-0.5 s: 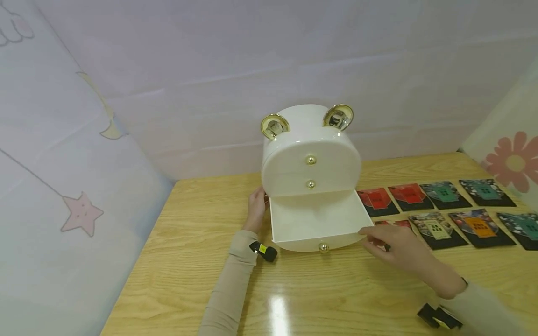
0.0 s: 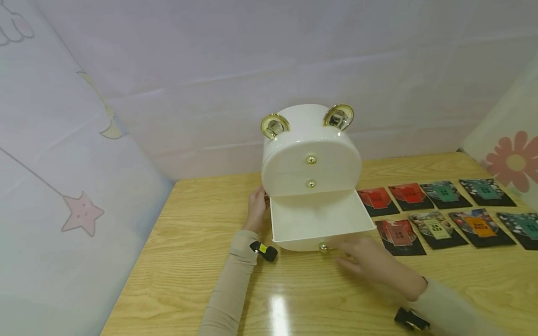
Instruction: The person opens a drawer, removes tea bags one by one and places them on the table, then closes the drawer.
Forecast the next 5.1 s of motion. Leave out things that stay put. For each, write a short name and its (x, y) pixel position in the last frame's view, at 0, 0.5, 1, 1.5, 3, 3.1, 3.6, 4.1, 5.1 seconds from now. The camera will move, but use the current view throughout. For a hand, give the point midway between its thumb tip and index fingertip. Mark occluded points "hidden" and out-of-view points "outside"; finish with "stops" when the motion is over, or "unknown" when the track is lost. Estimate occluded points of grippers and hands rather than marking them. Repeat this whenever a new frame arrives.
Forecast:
white drawer with gold knob: (321, 231) (321, 230) (321, 230) (320, 229) (316, 219) (315, 219) (315, 216) (314, 213) (311, 203)
right hand: (337, 254) (328, 253) (327, 253) (326, 250) (322, 236) (321, 235) (320, 232) (319, 227) (315, 214)

